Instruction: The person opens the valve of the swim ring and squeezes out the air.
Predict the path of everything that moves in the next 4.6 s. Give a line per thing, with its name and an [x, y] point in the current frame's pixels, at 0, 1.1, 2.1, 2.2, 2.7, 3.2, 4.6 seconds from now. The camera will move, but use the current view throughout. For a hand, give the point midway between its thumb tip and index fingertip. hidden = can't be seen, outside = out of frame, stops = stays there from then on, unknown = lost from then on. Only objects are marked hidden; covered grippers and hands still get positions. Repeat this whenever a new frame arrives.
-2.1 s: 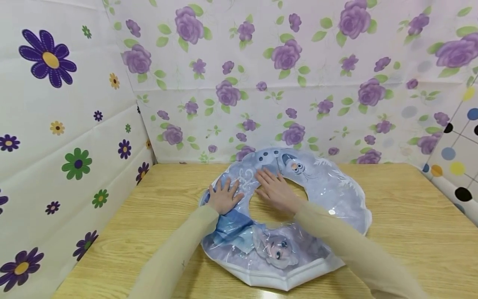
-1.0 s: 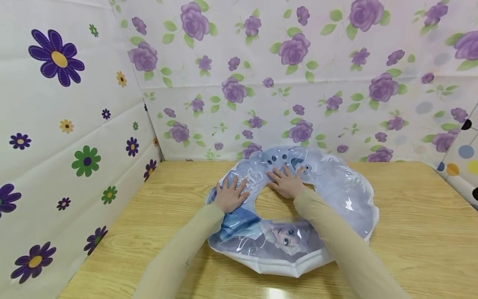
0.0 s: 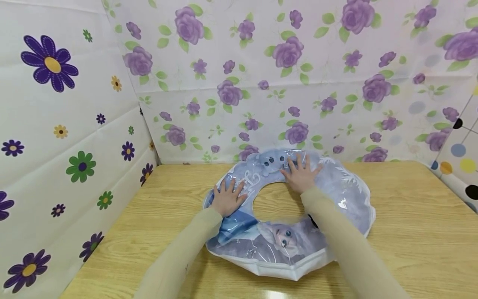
right hand: [280, 164] [287, 169] [272, 178] [268, 184] [255, 227] unknown

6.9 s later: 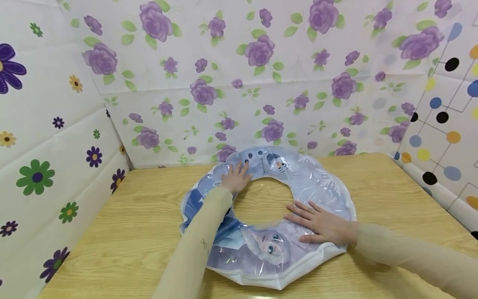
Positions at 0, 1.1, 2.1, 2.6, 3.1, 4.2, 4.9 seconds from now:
right hand: [290, 225] [270, 167] [268, 169] [273, 170] [276, 168] [250, 223] [251, 255]

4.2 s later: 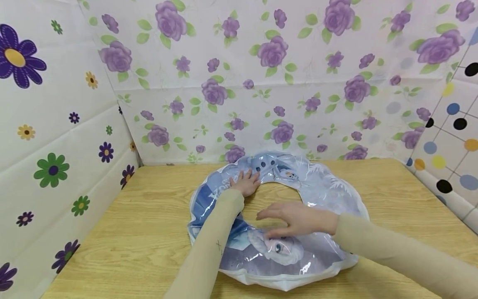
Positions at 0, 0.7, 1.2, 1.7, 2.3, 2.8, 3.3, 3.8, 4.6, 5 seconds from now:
right hand: [259, 224] [259, 256] [263, 253] [289, 227] [290, 227] [290, 226] [291, 228] [292, 221] [279, 178] [268, 169]

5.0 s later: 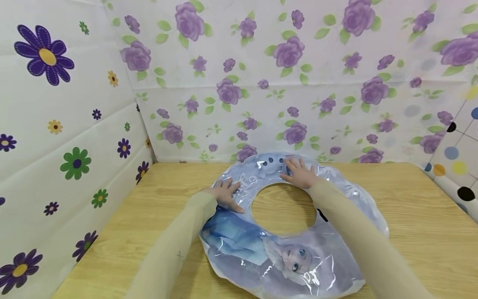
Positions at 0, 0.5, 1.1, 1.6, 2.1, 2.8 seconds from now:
right hand: [280, 169] [274, 181] [312, 230] [344, 202] [347, 206] unknown

